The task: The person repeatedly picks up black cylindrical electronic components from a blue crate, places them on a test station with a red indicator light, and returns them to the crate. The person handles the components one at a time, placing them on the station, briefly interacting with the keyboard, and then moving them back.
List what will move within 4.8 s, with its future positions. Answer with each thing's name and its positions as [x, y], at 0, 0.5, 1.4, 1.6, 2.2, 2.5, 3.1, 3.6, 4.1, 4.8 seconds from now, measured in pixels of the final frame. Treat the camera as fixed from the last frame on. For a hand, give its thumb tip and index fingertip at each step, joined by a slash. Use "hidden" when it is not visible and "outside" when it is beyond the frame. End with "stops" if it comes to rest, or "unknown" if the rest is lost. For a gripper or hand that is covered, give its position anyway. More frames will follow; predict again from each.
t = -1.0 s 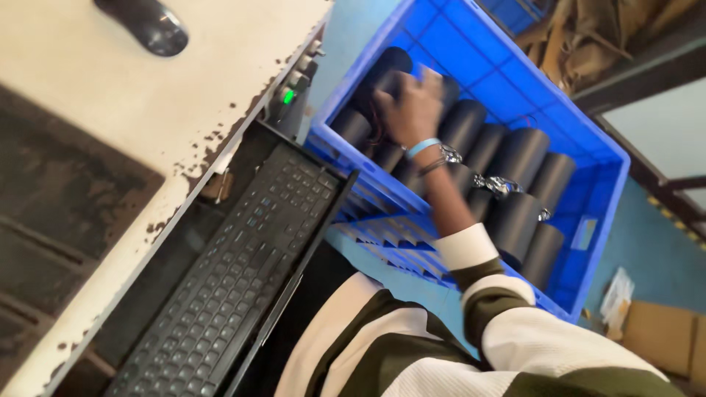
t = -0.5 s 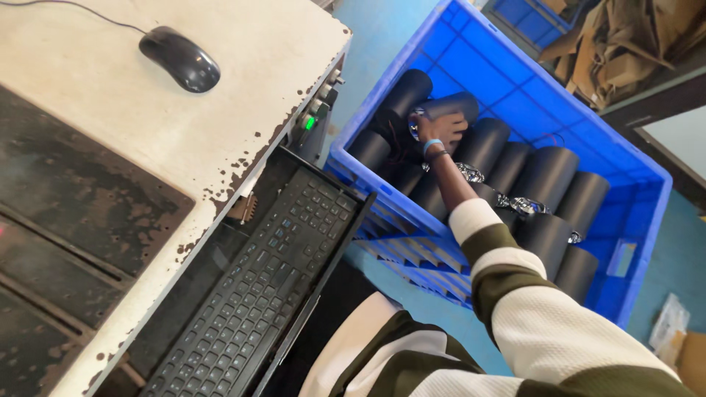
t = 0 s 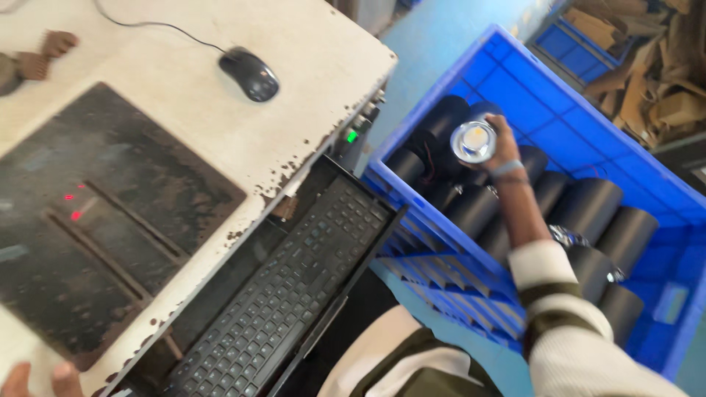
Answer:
black cylindrical lamp: [478, 133] [202, 173] [95, 214] [104, 213] [108, 213] [108, 212] [108, 212] [98, 217] stops
left hand: [42, 339]/[10, 337] [109, 257]/[74, 243] [144, 252]/[45, 246] [137, 261]/[51, 251] [144, 260]/[54, 252] [144, 263]/[55, 251] [144, 261]/[52, 251] [145, 257]/[45, 254] [146, 259]/[53, 255] [141, 262]/[51, 255]
right hand: [487, 110]/[477, 114] [233, 197]/[228, 147] [126, 234]/[126, 170] [165, 230]/[140, 181] [175, 228]/[148, 180] [175, 227]/[148, 181] [176, 226]/[150, 180] [284, 246]/[276, 229] [336, 272]/[330, 253] [339, 266]/[334, 249]

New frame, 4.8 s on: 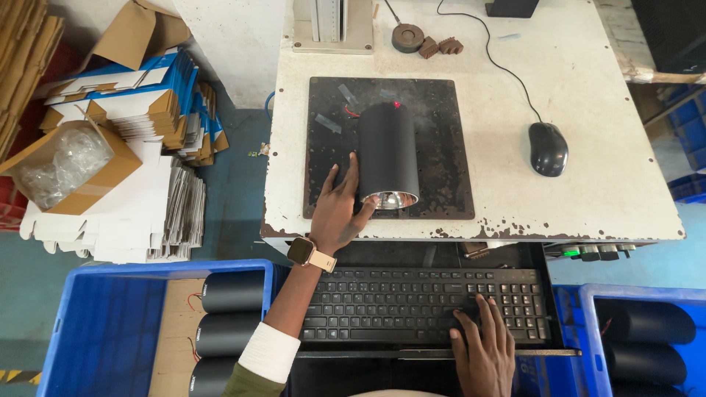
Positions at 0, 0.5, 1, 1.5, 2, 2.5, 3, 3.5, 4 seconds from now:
left hand: [375, 197]/[348, 151] [381, 199]/[341, 148] [391, 208]/[331, 145] [353, 183]/[326, 144] [356, 183]/[344, 155] [356, 184]/[348, 159] [357, 184]/[350, 161] [358, 185]/[350, 161] [376, 157]/[336, 133]
right hand: [454, 332]/[460, 316] [454, 332]/[459, 315] [463, 243]/[471, 228] [441, 170]/[436, 165] stops

